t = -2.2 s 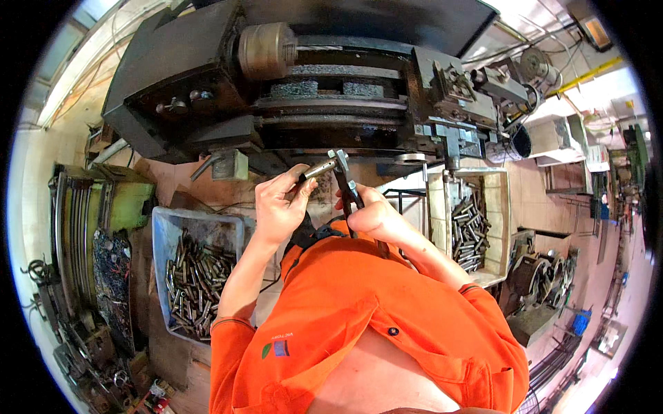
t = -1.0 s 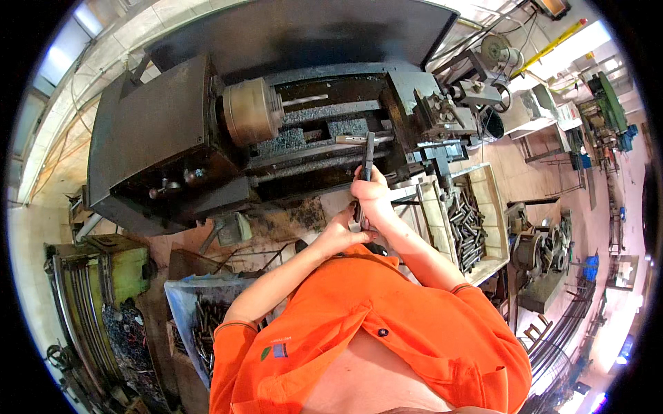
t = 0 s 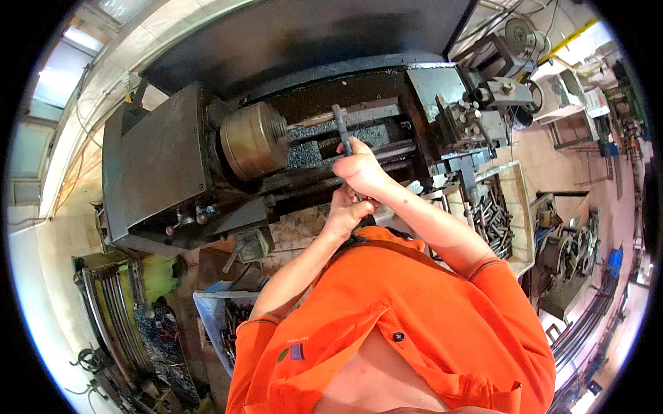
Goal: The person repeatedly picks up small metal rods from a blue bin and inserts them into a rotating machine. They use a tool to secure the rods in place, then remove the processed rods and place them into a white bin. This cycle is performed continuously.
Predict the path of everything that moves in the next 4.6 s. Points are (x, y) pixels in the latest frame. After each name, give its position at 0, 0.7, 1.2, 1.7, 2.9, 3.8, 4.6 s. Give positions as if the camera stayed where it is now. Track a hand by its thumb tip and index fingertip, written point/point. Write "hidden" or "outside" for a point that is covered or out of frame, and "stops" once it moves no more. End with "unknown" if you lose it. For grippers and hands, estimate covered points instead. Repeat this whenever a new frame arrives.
locking pliers: (345, 140) (357, 138) (326, 144) (303, 134) (325, 140) (403, 147) (489, 256)
small metal rod: (326, 118) (336, 117) (303, 123) (288, 121) (306, 121) (402, 109) hidden
left hand: (373, 206)/(370, 193) (380, 207)/(376, 190) (364, 206)/(362, 194) (342, 188)/(341, 179) (361, 200)/(357, 192) (403, 214)/(391, 185) (368, 261)/(358, 244)
right hand: (341, 162)/(342, 151) (346, 165)/(348, 153) (328, 170)/(328, 157) (293, 164)/(298, 157) (325, 160)/(329, 157) (396, 167)/(392, 149) (505, 254)/(492, 244)

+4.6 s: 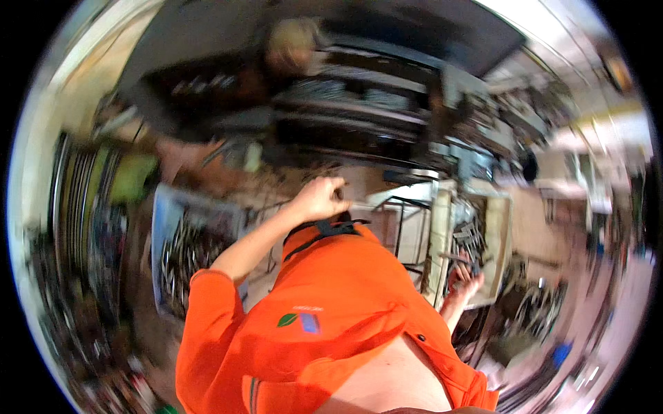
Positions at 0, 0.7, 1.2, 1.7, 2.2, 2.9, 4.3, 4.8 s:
locking pliers: (459, 265) (401, 235) (389, 225) (372, 189) (354, 197) (360, 189) (375, 85) (359, 80)
small metal rod: hidden hidden hidden (235, 189) (328, 179) (342, 167) (366, 61) (351, 58)
left hand: (348, 205)/(344, 187) (189, 221)/(183, 218) (183, 220)/(183, 219) (222, 194)/(230, 199) (318, 172)/(322, 182) (330, 159)/(331, 172) (381, 146)/(381, 135) (365, 148)/(370, 138)
right hand: (475, 268)/(465, 255) (420, 223)/(397, 221) (404, 217)/(382, 217) (370, 199)/(359, 180) (340, 229)/(349, 207) (352, 212)/(356, 206) (365, 102)/(368, 95) (352, 98)/(356, 93)

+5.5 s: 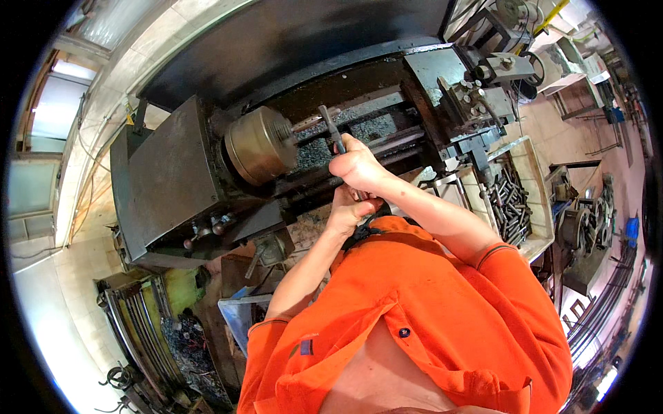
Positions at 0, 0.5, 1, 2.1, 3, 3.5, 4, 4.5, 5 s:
locking pliers: (335, 137) (348, 134) (345, 132) (393, 139) (505, 211) (458, 239) (421, 244) (399, 249) (373, 269)
small metal rod: (313, 121) (327, 116) (322, 115) (381, 99) hidden hidden hidden hidden hidden
small metal rod: hidden hidden hidden hidden hidden hidden hidden (274, 328) (345, 268)
left hand: (378, 204)/(376, 188) (385, 202)/(383, 186) (388, 198)/(383, 188) (410, 203)/(401, 183) (357, 256)/(347, 249) (267, 324)/(263, 323) (287, 323)/(286, 320) (264, 335)/(270, 332) (325, 280)/(334, 271)
right hand: (340, 162)/(342, 153) (348, 158)/(351, 150) (346, 154)/(348, 150) (387, 153)/(388, 146) (514, 207)/(505, 203) (469, 227)/(451, 229) (428, 233)/(413, 237) (404, 250)/(391, 248) (387, 293)/(378, 277)

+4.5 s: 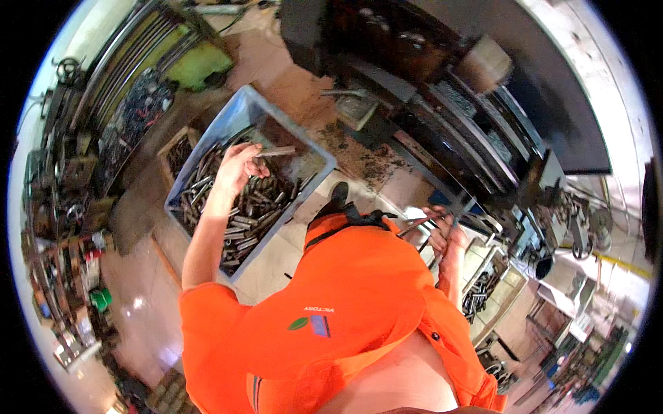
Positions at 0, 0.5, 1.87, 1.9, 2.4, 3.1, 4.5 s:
locking pliers: (443, 219) (428, 206) (507, 170) (509, 168) (514, 142) (495, 119) (492, 120)
small metal rod: (273, 152) (421, 178) (520, 151) (522, 148) (519, 122) (497, 99) (496, 98)
left hand: (260, 146)/(264, 151) (405, 166)/(411, 171) (469, 212)/(480, 196) (474, 210)/(482, 194) (497, 190)/(495, 179) (475, 178)/(475, 168) (473, 176)/(471, 164)
right hand: (447, 224)/(439, 212) (418, 233)/(418, 216) (492, 173)/(497, 165) (495, 171)/(500, 162) (502, 148)/(502, 147) (486, 131)/(489, 130) (483, 129)/(486, 130)

